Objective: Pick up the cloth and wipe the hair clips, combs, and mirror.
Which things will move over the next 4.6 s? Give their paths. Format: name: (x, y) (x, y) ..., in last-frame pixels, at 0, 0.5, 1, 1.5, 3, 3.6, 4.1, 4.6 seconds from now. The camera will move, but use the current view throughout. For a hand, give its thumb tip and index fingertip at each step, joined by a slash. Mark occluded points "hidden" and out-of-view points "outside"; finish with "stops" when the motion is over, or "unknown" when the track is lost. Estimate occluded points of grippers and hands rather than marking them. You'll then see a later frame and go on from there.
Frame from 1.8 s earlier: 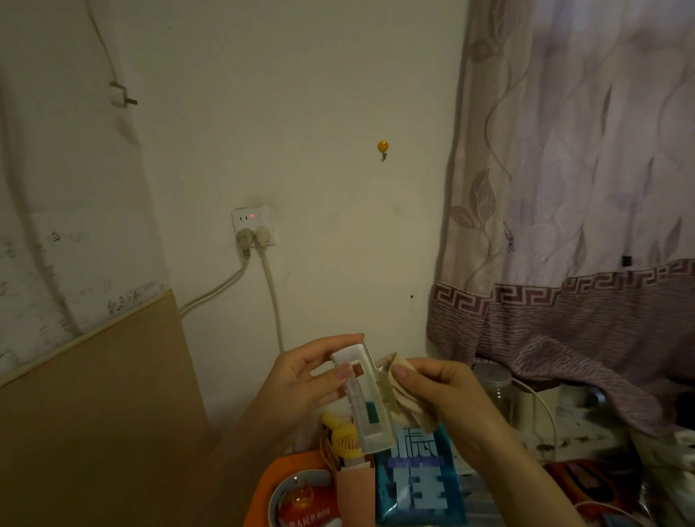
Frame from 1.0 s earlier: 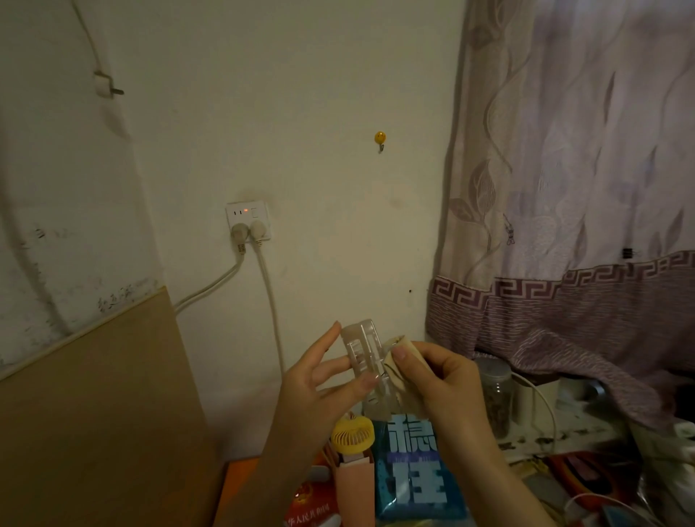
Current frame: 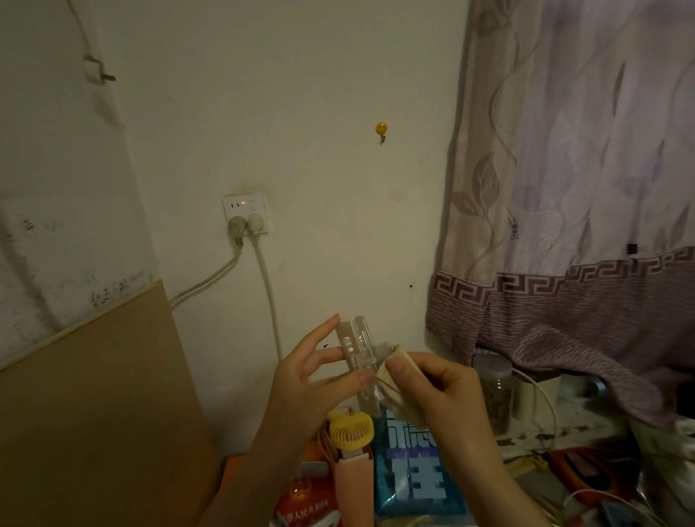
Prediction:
beige cloth: (396, 382) (385, 393) (399, 391) (392, 368) (408, 377) (389, 389) (380, 410) (429, 424)
clear rectangular hair clip: (361, 364) (359, 367) (351, 373) (365, 382) (365, 394) (369, 395) (339, 368) (401, 414)
left hand: (373, 379)/(342, 312) (355, 368)/(363, 350) (335, 360)/(343, 350) (344, 366)/(360, 355) (353, 380)/(359, 353) (363, 384)/(363, 349) (323, 362)/(327, 336) (383, 403)/(390, 376)
right hand: (390, 362)/(377, 363) (378, 374)/(371, 366) (397, 364)/(385, 364) (389, 348)/(369, 350) (410, 365)/(393, 387) (381, 376)/(365, 383) (371, 403)/(359, 407) (422, 418)/(408, 410)

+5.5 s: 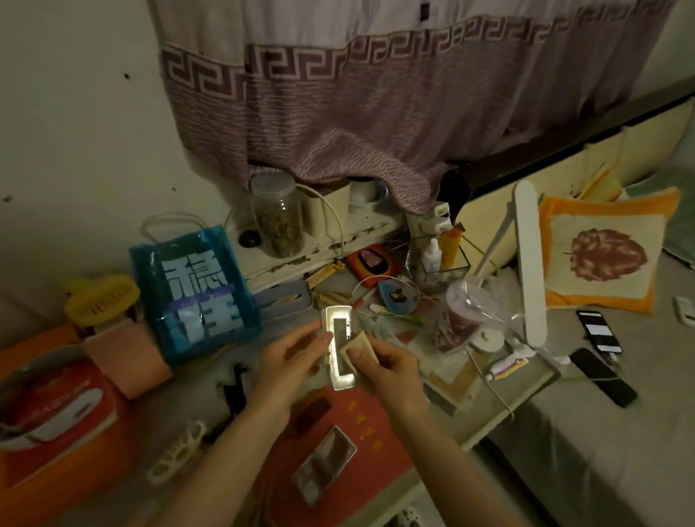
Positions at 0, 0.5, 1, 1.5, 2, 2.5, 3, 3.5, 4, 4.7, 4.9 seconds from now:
beige cloth: (358, 354) (410, 356) (417, 352) (418, 355) (393, 376) (285, 421) (211, 463) (223, 467) (236, 472) (206, 446) (184, 403)
clear rectangular hair clip: (339, 347) (383, 372) (387, 399) stops
cream claw hair clip: (177, 452) (177, 452) (177, 452) (177, 452) (177, 452) (177, 452) (177, 452) (178, 452) (179, 453) (134, 438) (109, 417)
left hand: (328, 337)/(325, 322) (372, 376)/(368, 370) (375, 408)/(374, 393) (378, 401)/(372, 398) (344, 414)/(325, 406) (210, 464)/(190, 455) (158, 482)/(144, 464) (178, 475)/(166, 457) (174, 481)/(167, 453) (128, 472)/(114, 441) (106, 458)/(75, 422)
right hand: (350, 351)/(342, 346) (404, 353)/(412, 367) (414, 350)/(419, 358) (414, 356)/(418, 363) (384, 371)/(396, 376) (276, 421)/(279, 426) (208, 460)/(209, 475) (216, 462)/(223, 473) (232, 463)/(236, 474) (203, 429)/(201, 451) (187, 383)/(167, 403)

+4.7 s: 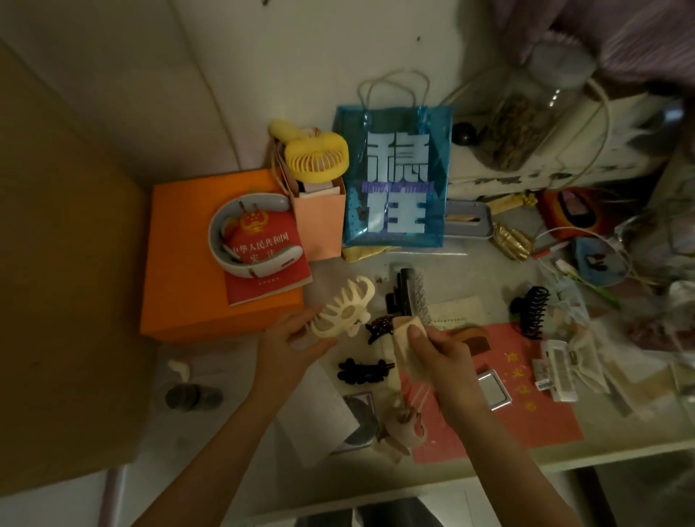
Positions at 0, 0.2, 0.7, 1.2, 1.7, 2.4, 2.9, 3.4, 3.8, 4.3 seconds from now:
beige cloth: (408, 346) (427, 305) (464, 144) hidden hidden hidden hidden hidden hidden hidden
cream claw hair clip: (344, 309) (355, 288) (365, 191) outside hidden hidden hidden hidden hidden hidden
left hand: (336, 336)/(329, 304) (345, 324)/(334, 282) (339, 243)/(335, 139) unknown
right hand: (409, 329)/(400, 347) (431, 284)/(414, 298) (492, 96)/(439, 156) unknown

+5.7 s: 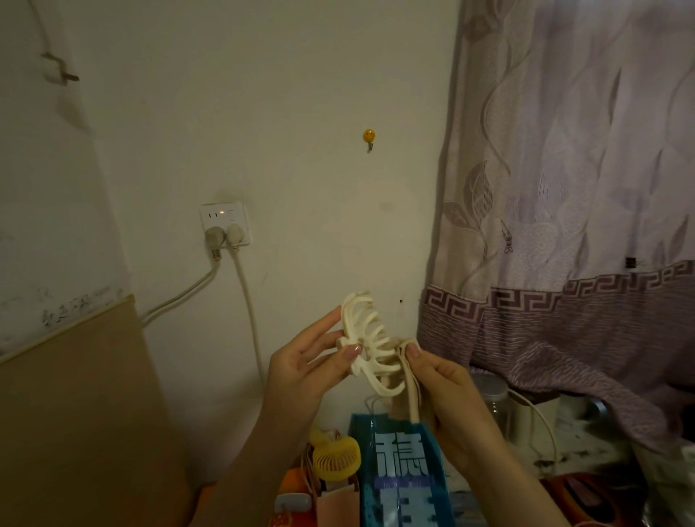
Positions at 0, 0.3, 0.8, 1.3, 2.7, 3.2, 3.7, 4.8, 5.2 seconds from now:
beige cloth: (406, 380) (401, 384) (404, 365) (398, 380) (398, 401) (395, 369) (399, 372) (393, 376) (394, 403)
cream claw hair clip: (369, 343) (364, 338) (361, 344) (353, 358) (343, 372) (367, 382) (369, 381) (362, 382) (345, 367)
left hand: (357, 352)/(349, 306) (353, 349)/(344, 308) (356, 342)/(331, 295) (345, 340)/(339, 322) (326, 353)/(324, 328) (348, 361)/(355, 332) (357, 354)/(357, 324) (354, 355)/(350, 331) (330, 346)/(322, 324)
right hand: (407, 348)/(374, 354) (396, 362)/(373, 359) (386, 373)/(385, 340) (379, 392)/(384, 348) (396, 392)/(386, 416) (395, 354)/(377, 360) (384, 355)/(370, 359) (385, 358)/(371, 358) (389, 383)/(382, 410)

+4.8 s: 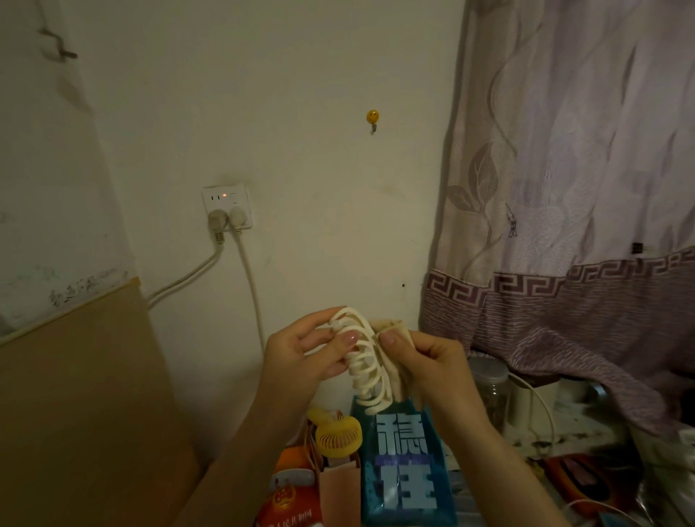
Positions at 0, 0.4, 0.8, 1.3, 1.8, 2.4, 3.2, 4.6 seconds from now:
beige cloth: (393, 354) (394, 380) (406, 345) (391, 378) (408, 350) (424, 400) outside outside
cream claw hair clip: (363, 360) (346, 346) (360, 366) (342, 338) (366, 369) (366, 367) (495, 512) outside
left hand: (355, 333)/(352, 310) (331, 324)/(323, 304) (351, 341)/(348, 319) (323, 321)/(315, 301) (349, 345)/(350, 315) (341, 348)/(337, 329) (474, 486)/(464, 470) outside
right hand: (386, 337)/(372, 337) (389, 361)/(383, 388) (403, 323)/(394, 351) (382, 361)/(370, 379) (405, 327)/(387, 348) (424, 376)/(410, 405) outside outside

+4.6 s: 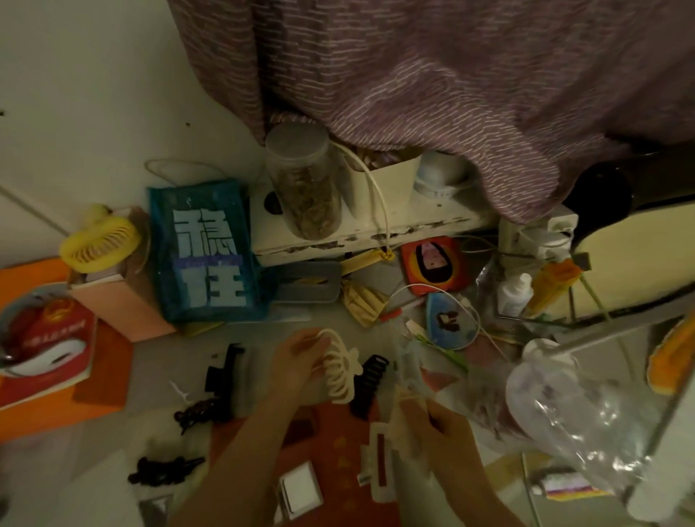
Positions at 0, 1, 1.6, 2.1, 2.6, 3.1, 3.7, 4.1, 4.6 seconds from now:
beige cloth: (408, 426) (397, 412) (382, 423) (284, 456) (175, 526) outside outside (152, 516) (43, 437)
cream claw hair clip: (339, 366) (348, 355) stops
black flower hair clip: (165, 471) (165, 471) (165, 471) (165, 471) (165, 471) (156, 470) (156, 465) (113, 438) outside
left hand: (328, 341)/(327, 336) (344, 335)/(343, 322) (307, 358)/(300, 343) (191, 430)/(179, 408) (131, 498)/(133, 449) (145, 482)/(148, 449) (144, 473)/(140, 459) (96, 451)/(90, 437) outside
right hand: (402, 401)/(413, 435) (394, 389)/(400, 414) (377, 402)/(395, 427) (275, 435)/(286, 453) (181, 499)/(168, 513) (179, 501)/(166, 512) (181, 505)/(173, 511) (161, 484)/(147, 497) (47, 404)/(41, 404)

